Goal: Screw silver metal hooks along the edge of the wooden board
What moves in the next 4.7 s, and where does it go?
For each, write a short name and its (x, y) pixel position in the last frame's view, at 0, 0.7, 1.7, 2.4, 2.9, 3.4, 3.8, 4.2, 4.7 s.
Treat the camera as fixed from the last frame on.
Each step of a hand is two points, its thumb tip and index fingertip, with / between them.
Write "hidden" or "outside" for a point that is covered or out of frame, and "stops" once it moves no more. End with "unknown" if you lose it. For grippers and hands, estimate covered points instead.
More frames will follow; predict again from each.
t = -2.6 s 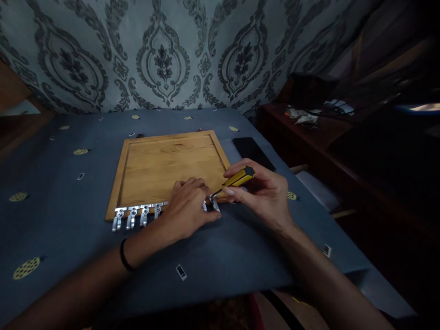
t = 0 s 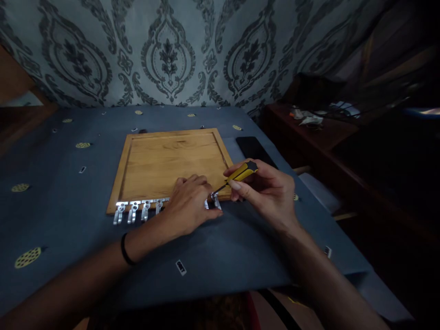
yellow and black screwdriver: (238, 175) (238, 180) (238, 173) (249, 172) (242, 173) stops
left hand: (220, 211)/(214, 198) (220, 211)/(216, 200) (221, 212)/(212, 200) (221, 212)/(211, 201) (221, 212)/(213, 200) (221, 213)/(212, 200) (222, 213)/(213, 201) (222, 213)/(212, 200) (211, 196)/(203, 186)
right hand: (223, 183)/(229, 176) (225, 189)/(232, 183) (225, 178)/(228, 175) (228, 173)/(245, 178) (222, 177)/(240, 183) (225, 179)/(236, 179) (226, 179)/(234, 179) (225, 177)/(235, 182) (220, 179)/(237, 178)

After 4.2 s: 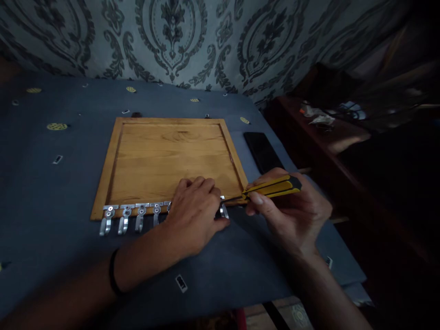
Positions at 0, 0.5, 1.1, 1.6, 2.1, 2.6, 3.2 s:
left hand: (227, 220)/(216, 204) (219, 204)/(209, 190) (38, 114)/(41, 115) (66, 127)/(60, 121) (84, 117)/(77, 110) (84, 123)/(79, 116) (80, 129)/(74, 122)
right hand: (246, 190)/(257, 196) (239, 191)/(257, 190) (245, 188)/(251, 192) (260, 194)/(256, 194) (259, 200)/(251, 190) (253, 193)/(251, 179) (247, 190)/(256, 194)

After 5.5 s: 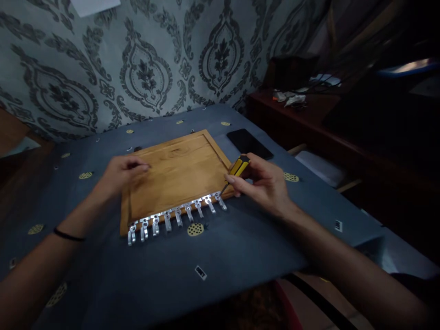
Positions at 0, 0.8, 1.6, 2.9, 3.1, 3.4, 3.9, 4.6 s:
left hand: (145, 168)/(145, 170) (217, 194)/(217, 197) (217, 194)/(219, 197) (218, 195)/(214, 196) (218, 195)/(214, 197) (218, 195)/(214, 198) (219, 195)/(214, 199) (222, 200)/(211, 193)

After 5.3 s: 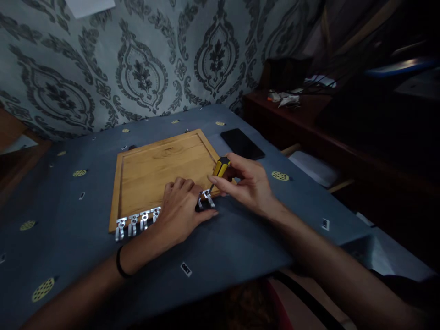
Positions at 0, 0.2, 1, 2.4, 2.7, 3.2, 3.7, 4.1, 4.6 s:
yellow and black screwdriver: (219, 171) (218, 171) (230, 164) (242, 181) (242, 181) (242, 181) hidden hidden hidden
right hand: (204, 179)/(222, 181) (204, 178)/(221, 181) (213, 169)/(228, 174) (219, 200)/(218, 203) (221, 202)/(219, 206) (225, 203)/(226, 211) (211, 191)/(216, 195) (207, 192)/(214, 197) (207, 192)/(212, 196)

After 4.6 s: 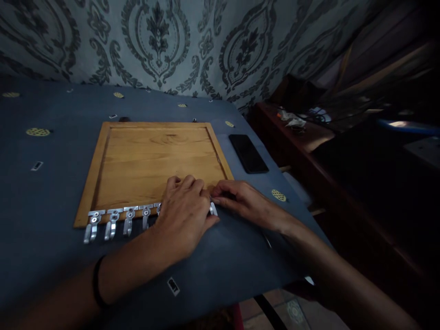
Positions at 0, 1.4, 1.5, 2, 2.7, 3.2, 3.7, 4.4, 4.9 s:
yellow and black screwdriver: hidden (243, 191) (245, 194) (279, 188) (270, 200) (266, 198) (255, 196) (238, 171) (235, 171)
right hand: (211, 197)/(213, 202) (241, 191)/(242, 191) (244, 197)/(250, 191) (267, 195)/(274, 199) (259, 201)/(258, 200) (257, 198)/(252, 197) (242, 199)/(241, 198) (233, 183)/(226, 166) (229, 189)/(230, 176)

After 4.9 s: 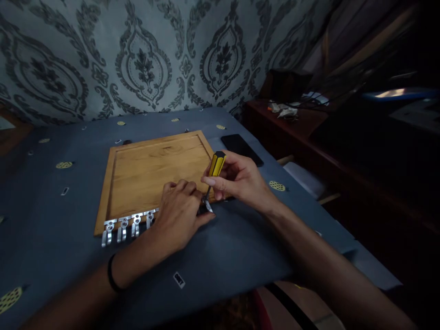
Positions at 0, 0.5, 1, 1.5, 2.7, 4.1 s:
yellow and black screwdriver: (215, 170) (223, 172) (203, 170) (227, 160) (216, 172) (222, 170)
right hand: (200, 183)/(209, 175) (210, 184)/(216, 175) (190, 186)/(200, 176) (215, 163)/(219, 162) (206, 182)/(206, 177) (202, 179)/(219, 178)

